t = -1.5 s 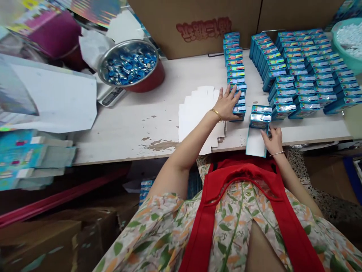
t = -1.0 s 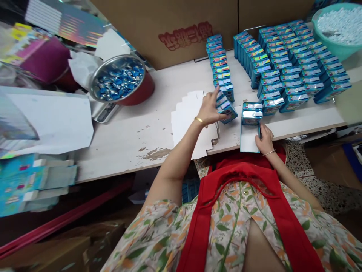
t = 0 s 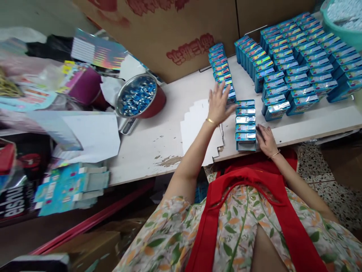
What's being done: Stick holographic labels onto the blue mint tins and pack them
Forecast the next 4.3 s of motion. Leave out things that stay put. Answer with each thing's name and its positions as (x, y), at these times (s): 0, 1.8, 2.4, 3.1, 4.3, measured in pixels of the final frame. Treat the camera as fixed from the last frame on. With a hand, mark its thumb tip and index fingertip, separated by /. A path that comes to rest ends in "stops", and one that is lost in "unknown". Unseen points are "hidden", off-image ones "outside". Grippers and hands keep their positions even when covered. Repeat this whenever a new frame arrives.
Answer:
blue display tray of mint packs: (246, 127) (248, 109) (242, 119) stops
bunch of three blue mint packs: (245, 128) (244, 112) (242, 121) stops
single blue mint pack: (228, 96) (239, 135) (241, 138) stops
clear plastic bag: hidden hidden hidden (356, 105) (313, 134)
left hand: (242, 113)/(235, 91) (237, 146)/(243, 132) (240, 147)/(243, 131) (288, 151)/(288, 150) (302, 147)/(300, 151)
right hand: (257, 136)/(256, 126) (259, 141)/(255, 136) (297, 126)/(296, 120) outside (297, 155)/(304, 140)

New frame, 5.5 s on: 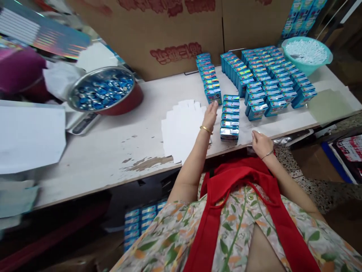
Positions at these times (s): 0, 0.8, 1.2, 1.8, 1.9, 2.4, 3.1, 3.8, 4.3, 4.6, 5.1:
blue display tray of mint packs: (230, 119) hidden hidden (140, 163) (144, 172) (196, 168) (198, 161) (204, 158) (197, 150) (192, 144) (191, 145)
bunch of three blue mint packs: (230, 118) hidden hidden (139, 178) (144, 185) (194, 173) (197, 167) (201, 164) (194, 154) (190, 149) (188, 148)
single blue mint pack: (229, 133) hidden hidden (152, 201) (156, 208) (194, 196) (194, 191) (193, 188) (187, 176) (183, 168) (180, 168)
clear plastic bag: (240, 134) (257, 140) (254, 139) (195, 116) (195, 117) (198, 126) (189, 120) (199, 114) (197, 111) (199, 109) (202, 110)
right hand: (253, 136)/(252, 133) (247, 142)/(244, 140) (245, 147)/(241, 140) (199, 131)/(188, 124) (200, 138)/(194, 132) (200, 133)/(201, 136) (196, 128)/(196, 130) (199, 131)/(198, 131) (198, 120)/(196, 120) (201, 118)/(197, 118) (209, 120)/(209, 119)

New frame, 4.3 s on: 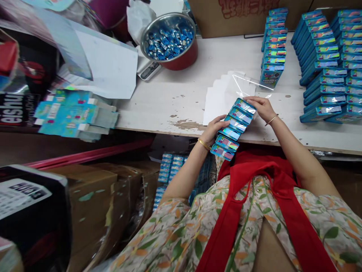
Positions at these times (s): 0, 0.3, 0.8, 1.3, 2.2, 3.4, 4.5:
blue display tray of mint packs: (233, 131) (231, 125) (230, 124) (230, 124) (230, 124) (241, 130) (238, 132)
bunch of three blue mint packs: (231, 135) (229, 128) (227, 127) (227, 127) (227, 127) (241, 134) (238, 137)
single blue mint pack: (220, 154) (219, 145) (217, 144) (217, 144) (217, 145) (239, 154) (236, 156)
clear plastic bag: (249, 91) (251, 89) (251, 91) (247, 90) (239, 93) (236, 94) (237, 99)
right hand: (246, 102)/(243, 101) (248, 99)/(244, 98) (256, 105)/(256, 104) (255, 104)/(253, 107) (247, 121)/(248, 124) (252, 119)/(251, 121) (253, 122)/(253, 124)

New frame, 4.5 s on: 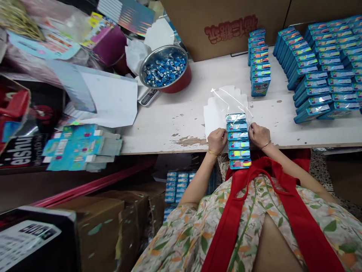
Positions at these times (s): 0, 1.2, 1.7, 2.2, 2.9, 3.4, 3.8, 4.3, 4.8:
blue display tray of mint packs: (238, 141) (235, 151) (237, 122) (240, 122) (174, 123) (167, 131) stops
bunch of three blue mint packs: (239, 145) (236, 154) (232, 122) (235, 121) (169, 121) (159, 132) stops
single blue mint pack: (240, 164) (244, 172) (215, 124) (218, 123) (148, 126) (145, 133) (143, 137) stops
clear plastic bag: (232, 110) (232, 146) (240, 122) (240, 122) (173, 123) (168, 131) stops
white and blue cardboard tray blank: (224, 113) (224, 113) (224, 113) (224, 113) (224, 113) (224, 113) (225, 116) (226, 117) (229, 120)
left hand: (224, 132)/(225, 138) (237, 183)/(235, 182) (258, 145)/(256, 143) (213, 121)/(212, 125) (134, 113)/(133, 121) unknown
right hand: (250, 129)/(250, 130) (256, 165)/(260, 168) (264, 114)/(267, 119) (267, 115)/(270, 122) (190, 98)/(204, 107) (214, 136)/(213, 120) (244, 150)/(239, 130) (246, 146)/(240, 128) (251, 139)/(249, 139)

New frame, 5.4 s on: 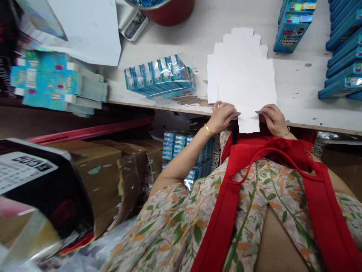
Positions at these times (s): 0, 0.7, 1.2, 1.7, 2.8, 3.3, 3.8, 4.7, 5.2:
white and blue cardboard tray blank: (242, 81) (245, 75) (248, 71) (251, 71) (251, 71) (246, 78) (261, 105) (263, 102) (275, 95)
left hand: (237, 114)/(238, 114) (251, 108)/(253, 111) (252, 98)/(253, 80) (261, 111)/(261, 100) (253, 106)/(254, 102) (259, 116)/(261, 113) (263, 96)/(265, 91) (265, 81)/(266, 84) (268, 97)/(271, 95)
right hand: (265, 112)/(259, 112) (258, 128)/(256, 110) (256, 110)/(254, 108) (256, 110)/(253, 96) (255, 111)/(252, 104) (272, 97)/(268, 83) (275, 110)/(275, 94) (286, 92)/(281, 92) (289, 91)/(290, 74)

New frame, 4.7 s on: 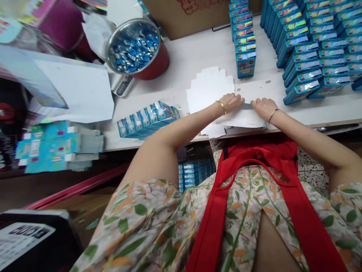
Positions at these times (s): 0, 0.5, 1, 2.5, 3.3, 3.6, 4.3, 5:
white and blue cardboard tray blank: (242, 116) (250, 108) (250, 110) (252, 107) (258, 110) (257, 106) (257, 103) (255, 100)
left hand: (236, 100)/(239, 101) (242, 112)/(245, 110) (241, 120)/(242, 119) (249, 119)/(249, 118) (236, 125)/(243, 124) (250, 126)/(248, 128) (254, 126)/(253, 126) (254, 124)/(255, 125)
right hand: (256, 104)/(253, 104) (257, 103)/(254, 90) (261, 119)/(258, 118) (264, 112)/(258, 109) (250, 135)/(258, 125) (260, 127)/(259, 126) (263, 123)/(258, 124) (259, 124)/(258, 124)

